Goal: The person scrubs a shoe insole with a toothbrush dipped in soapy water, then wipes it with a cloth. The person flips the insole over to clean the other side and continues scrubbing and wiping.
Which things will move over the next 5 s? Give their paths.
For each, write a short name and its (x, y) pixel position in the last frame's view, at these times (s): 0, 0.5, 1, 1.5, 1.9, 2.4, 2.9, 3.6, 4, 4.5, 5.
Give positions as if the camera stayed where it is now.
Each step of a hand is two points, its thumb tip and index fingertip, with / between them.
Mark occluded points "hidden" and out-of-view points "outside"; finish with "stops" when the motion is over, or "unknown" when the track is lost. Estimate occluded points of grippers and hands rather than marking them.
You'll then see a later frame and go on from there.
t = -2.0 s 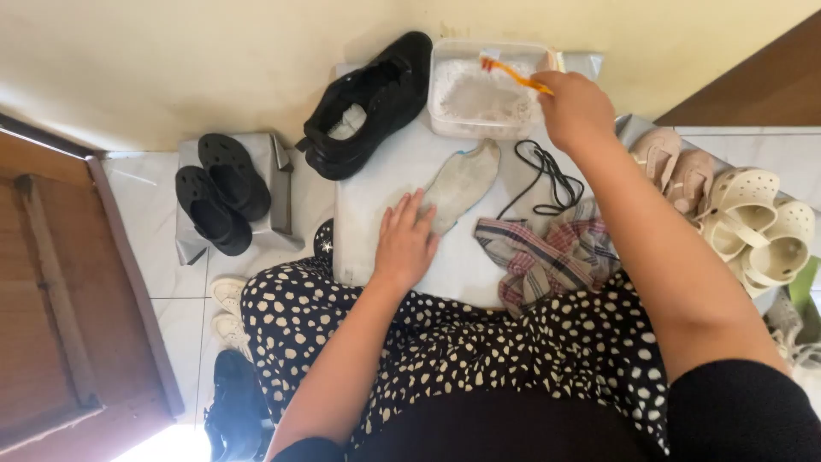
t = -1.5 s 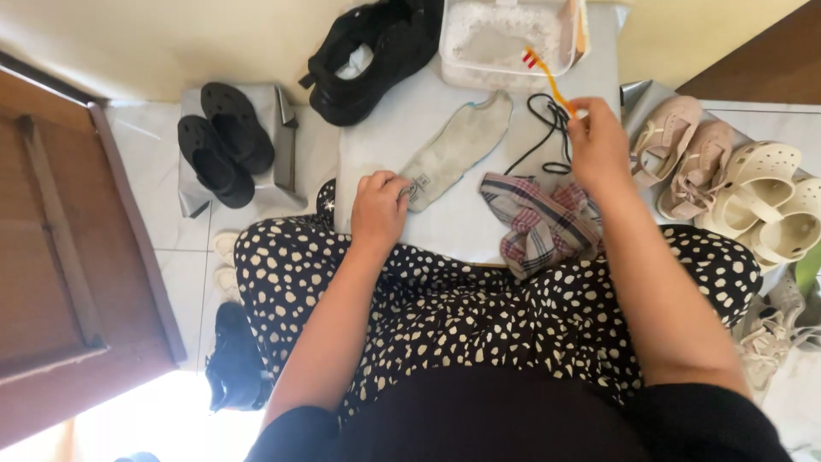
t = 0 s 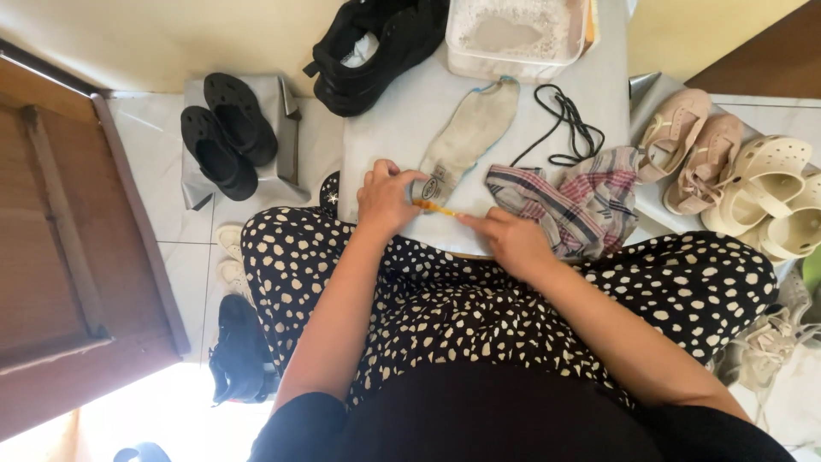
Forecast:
orange toothbrush: (449, 213) (460, 197) (470, 197) (451, 223) (479, 195) (451, 223) (458, 194) (462, 198) (538, 55) (532, 44) (543, 70)
right hand: (493, 229)/(461, 219) (500, 219)/(476, 210) (510, 227)/(483, 209) (493, 248)/(465, 232) (518, 226)/(489, 202) (495, 247)/(466, 234) (496, 219)/(472, 206) (496, 214)/(474, 204) (558, 54)/(556, 55) (558, 43)/(549, 44) (567, 89)/(555, 82)

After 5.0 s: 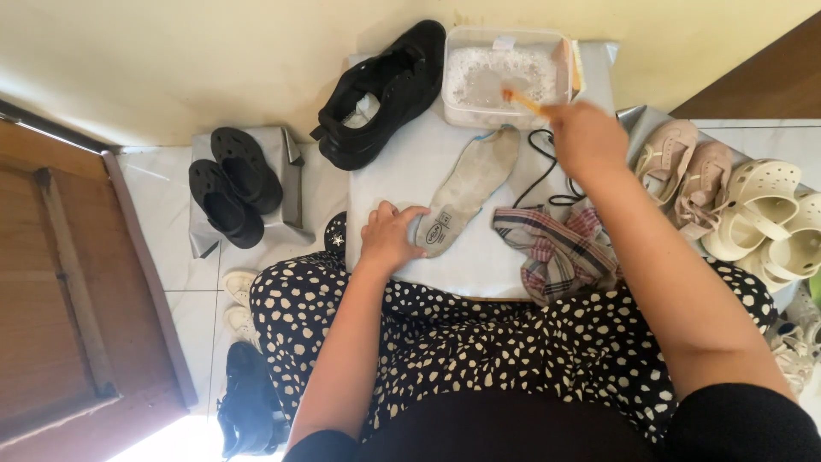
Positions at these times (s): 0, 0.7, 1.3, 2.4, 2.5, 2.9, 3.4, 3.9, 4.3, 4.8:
orange toothbrush: (534, 107) (452, 240) (448, 231) (456, 221) (446, 245) (452, 241) (463, 211) (449, 228) (458, 216) (448, 225)
left hand: (423, 255)/(426, 214) (422, 248)/(426, 206) (421, 251)/(425, 208) (422, 252)/(426, 208) (423, 252)/(425, 207) (423, 252)/(414, 200) (421, 250)/(423, 219) (423, 246)/(415, 216) stops
right hand: (557, 124)/(546, 117) (483, 247)/(463, 244) (479, 240)/(463, 235) (489, 235)/(469, 226) (484, 246)/(460, 239) (487, 251)/(464, 245) (491, 230)/(476, 219) (479, 246)/(461, 234) (486, 236)/(466, 223) (480, 248)/(459, 232)

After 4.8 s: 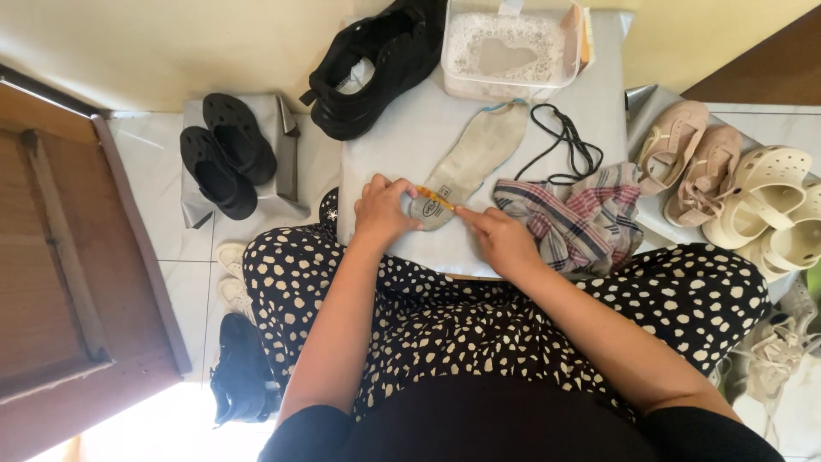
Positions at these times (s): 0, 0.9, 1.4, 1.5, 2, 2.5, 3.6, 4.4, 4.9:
orange toothbrush: (446, 204) (438, 224) (438, 223) (448, 208) (444, 226) (461, 189) (462, 223) (454, 219) (467, 194)
right hand: (477, 229)/(457, 212) (475, 243)/(451, 232) (475, 239)/(449, 228) (483, 229)/(458, 215) (477, 243)/(455, 233) (489, 214)/(471, 199) (497, 253)/(475, 239) (490, 241)/(464, 224) (500, 221)/(479, 205)

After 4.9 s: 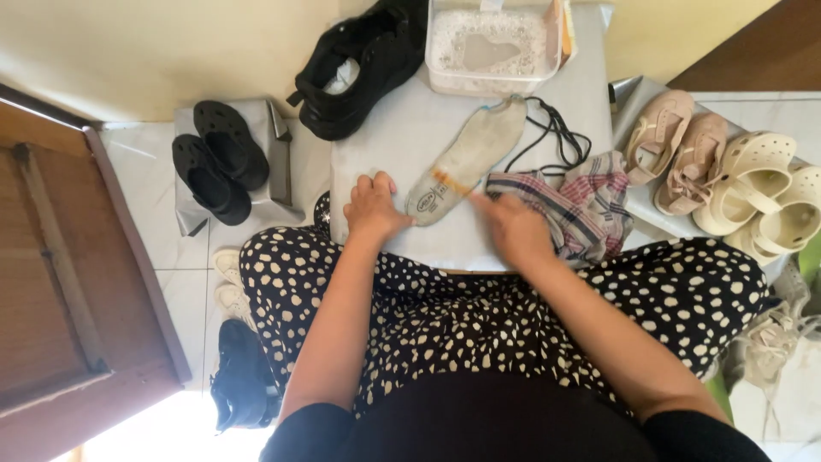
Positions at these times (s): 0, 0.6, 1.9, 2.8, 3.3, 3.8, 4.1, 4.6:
orange toothbrush: (462, 189) (462, 175) (477, 169) (479, 196) (466, 209) (482, 188) (464, 201) (490, 185)
left hand: (411, 222)/(393, 192) (442, 241)/(439, 203) unknown
right hand: (495, 215)/(474, 200) (487, 206)/(473, 184) (506, 200)/(487, 182) (514, 223)/(490, 208) (506, 235)/(477, 218) (515, 216)/(489, 194) (501, 223)/(475, 209) (522, 220)/(500, 199)

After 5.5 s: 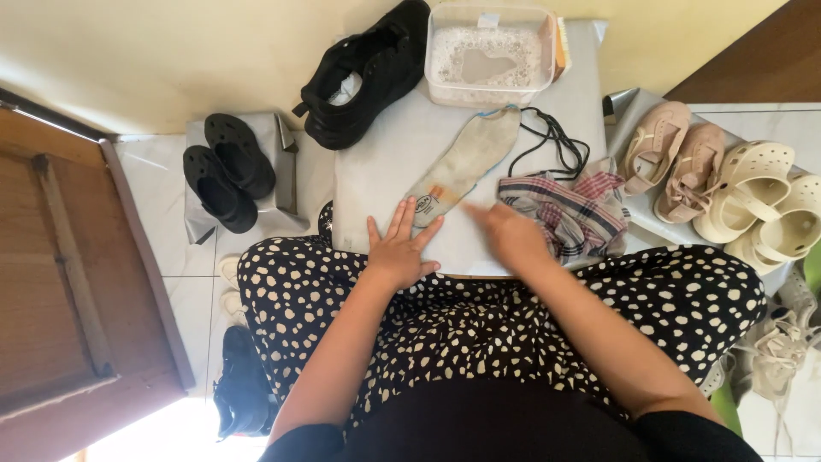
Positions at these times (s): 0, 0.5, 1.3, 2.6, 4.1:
orange toothbrush: (459, 203) (483, 164) (462, 184) (471, 200) (519, 73)
left hand: (437, 263)/(437, 218) (437, 261)/(437, 216) (438, 263)/(438, 216) (421, 269)/(420, 226) (356, 273)/(340, 230)
right hand: (491, 222)/(466, 208) (506, 194)/(492, 177) (487, 210)/(479, 204) (502, 222)/(477, 208) (535, 82)/(531, 79)

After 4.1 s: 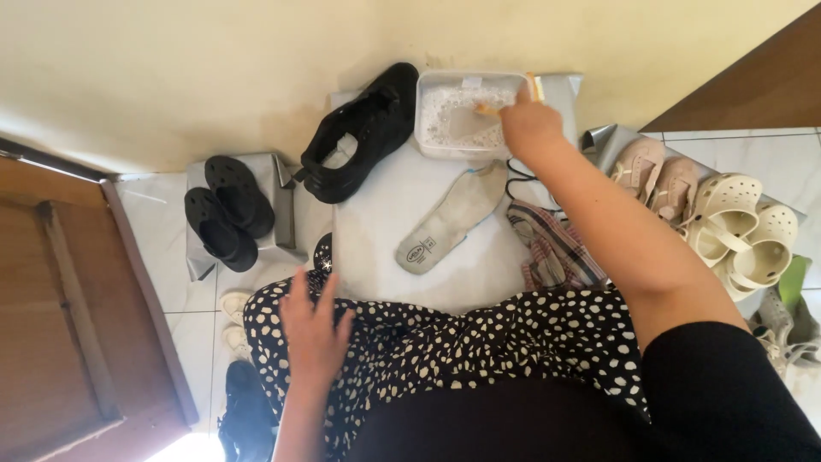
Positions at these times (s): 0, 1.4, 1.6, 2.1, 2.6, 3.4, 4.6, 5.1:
orange toothbrush: (500, 114) (557, 134) (591, 135) (520, 146) (465, 254) (503, 210) (455, 238) (495, 190)
left hand: (350, 314)/(333, 275) (423, 252)/(413, 215) (439, 259)/(427, 219) (446, 278)/(426, 232) (450, 291)/(433, 243) stops
right hand: (516, 124)/(512, 119) (573, 162)/(563, 143) (593, 173)/(592, 153) (536, 186)/(528, 157) (502, 274)/(475, 260) (529, 239)/(508, 216) (486, 257)/(462, 243) (517, 211)/(500, 198)

